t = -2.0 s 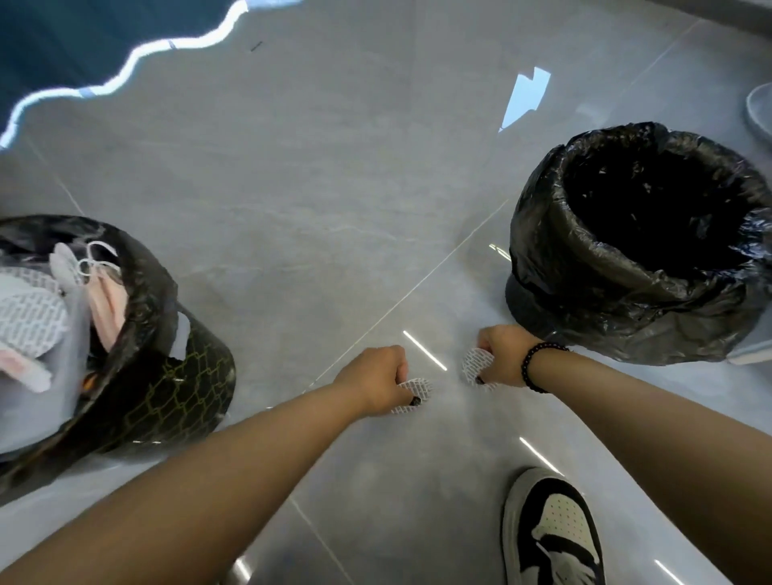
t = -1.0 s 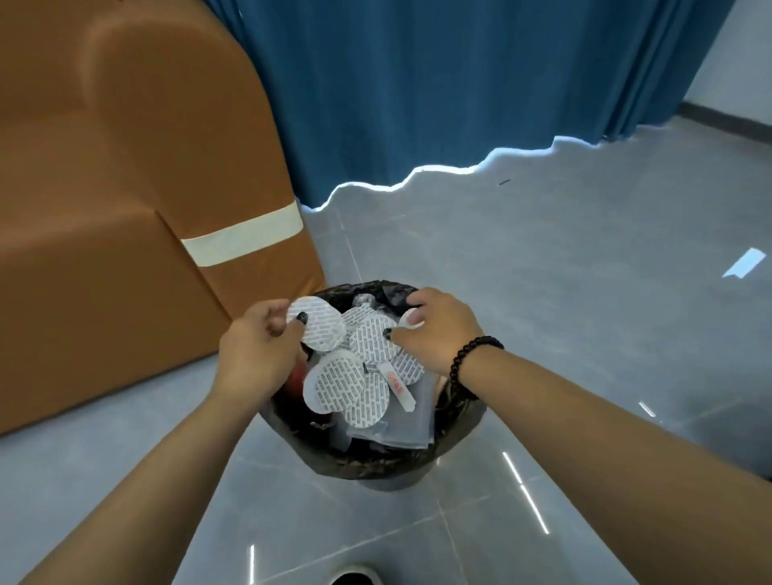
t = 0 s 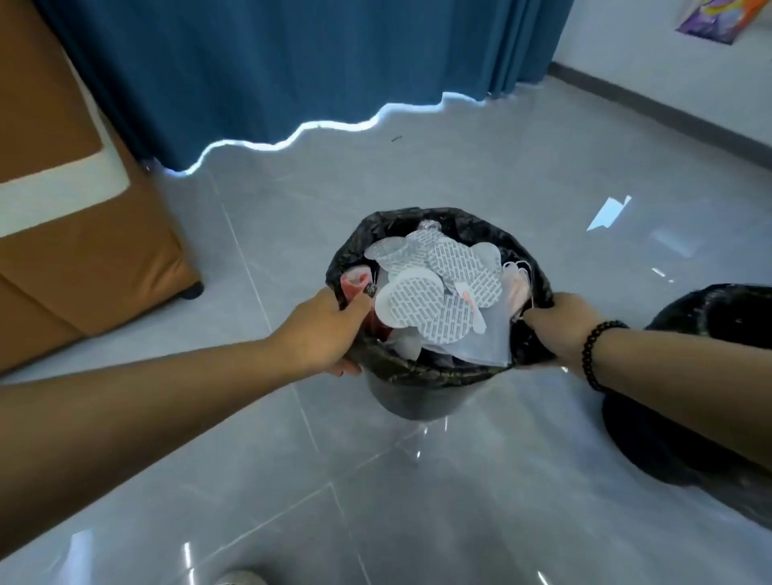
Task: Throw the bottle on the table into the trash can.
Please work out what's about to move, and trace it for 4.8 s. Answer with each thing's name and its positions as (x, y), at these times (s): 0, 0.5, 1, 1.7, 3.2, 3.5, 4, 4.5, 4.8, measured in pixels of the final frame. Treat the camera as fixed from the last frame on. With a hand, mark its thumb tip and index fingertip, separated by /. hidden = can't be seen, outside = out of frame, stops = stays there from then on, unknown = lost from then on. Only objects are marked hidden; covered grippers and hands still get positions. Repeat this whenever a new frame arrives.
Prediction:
black-lined patterned trash can with paper waste: (437, 308) (459, 263) stops
white-capped bottle with reddish label: hidden hidden hidden hidden hidden hidden outside outside (767, 425)
left hand: (375, 289)/(366, 311) (408, 266)/(382, 248) outside unknown
right hand: (523, 318)/(519, 326) (540, 279)/(534, 275) outside unknown

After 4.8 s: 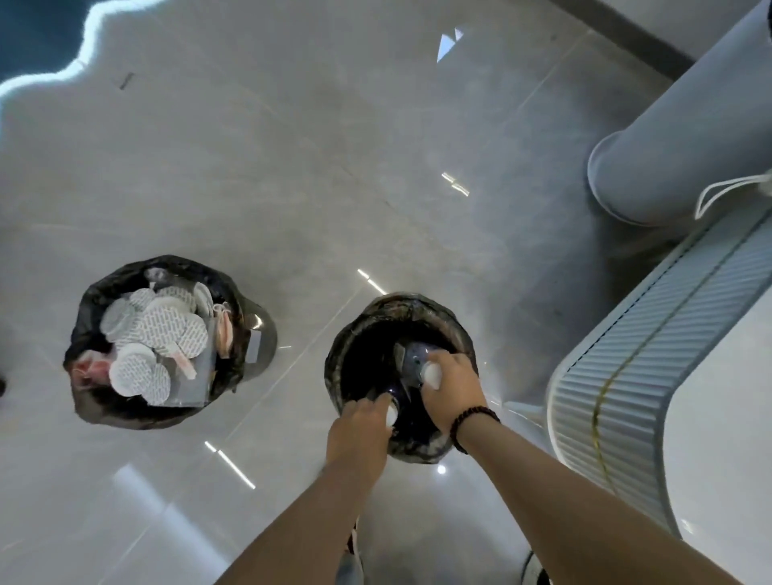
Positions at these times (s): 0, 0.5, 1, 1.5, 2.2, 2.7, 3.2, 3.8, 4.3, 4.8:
white-capped bottle with reddish label: (390, 408) (404, 417) (394, 412) stops
white-capped bottle with cream label: outside outside outside outside outside (614, 400) (360, 366) (371, 369) stops
clear bottle with green neck band and bird label: outside outside outside outside outside outside (501, 400) (470, 400) (443, 392) (446, 395)
left hand: (391, 421)/(388, 389) (424, 423)/(420, 394) outside unknown
right hand: (427, 381)/(426, 353) (499, 388)/(514, 353) unknown

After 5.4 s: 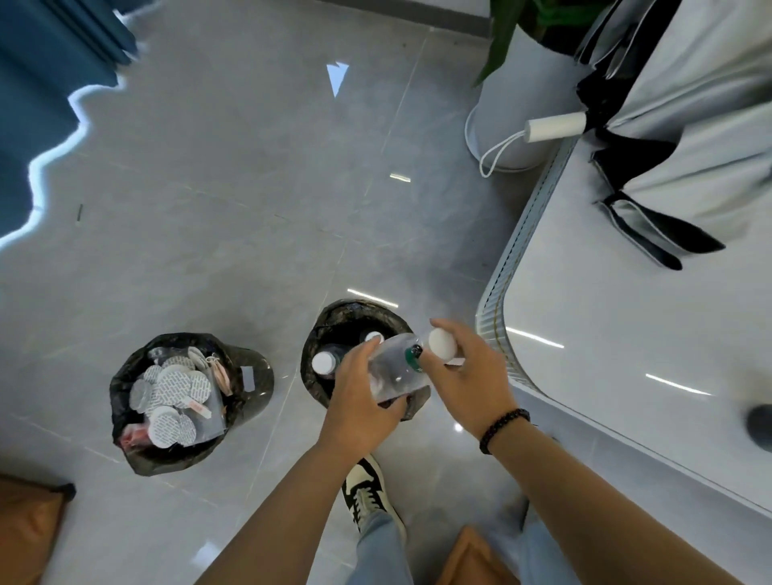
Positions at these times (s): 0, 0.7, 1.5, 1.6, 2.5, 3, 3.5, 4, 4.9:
clear bottle with green neck band and bird label: (405, 362) (671, 361) (391, 391) (347, 410) (283, 415) (309, 372) (353, 361) (351, 354) (361, 356)
small dark bottle with black cap: (760, 426) (760, 426) (574, 336) (489, 330) (368, 371) (360, 370) (360, 370) (360, 370) (366, 376)
left hand: (411, 399)/(381, 337) (703, 408)/(624, 329) (424, 405)/(360, 362) (380, 417)/(330, 393) (310, 425)/(274, 398) (327, 382)/(291, 343) (313, 349)/(302, 340) (307, 391)/(310, 384) (207, 433)/(211, 423)
right hand: (418, 349)/(427, 323) outside (615, 377)/(601, 327) (527, 367)/(513, 323) (374, 377)/(373, 364) (338, 402)/(328, 353) (339, 357)/(369, 354) (416, 361)/(430, 351) (395, 397)/(395, 373)

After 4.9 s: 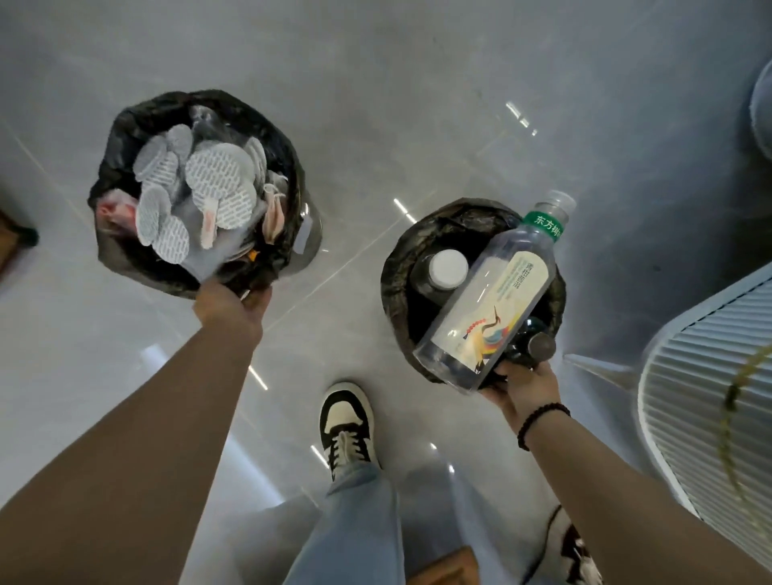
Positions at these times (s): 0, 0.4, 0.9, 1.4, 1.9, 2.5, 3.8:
white round printed sticker: (215, 172) (194, 145) outside outside outside outside outside
black-lined patterned trash can with paper waste: (200, 195) (183, 176) outside outside outside outside outside
black-lined trash can: (472, 291) (437, 237) outside outside outside outside outside
white-capped bottle with cream label: (443, 273) (395, 200) outside outside outside outside outside
clear bottle with green neck band and bird label: (495, 298) (453, 235) outside outside outside outside outside
small dark bottle with black cap: (532, 344) (460, 268) outside hidden hidden hidden outside
left hand: (225, 273)/(234, 263) (190, 258)/(174, 240) outside outside outside outside outside
right hand: (494, 375)/(504, 342) (455, 333)/(470, 295) (388, 75)/(418, 39) outside outside outside outside

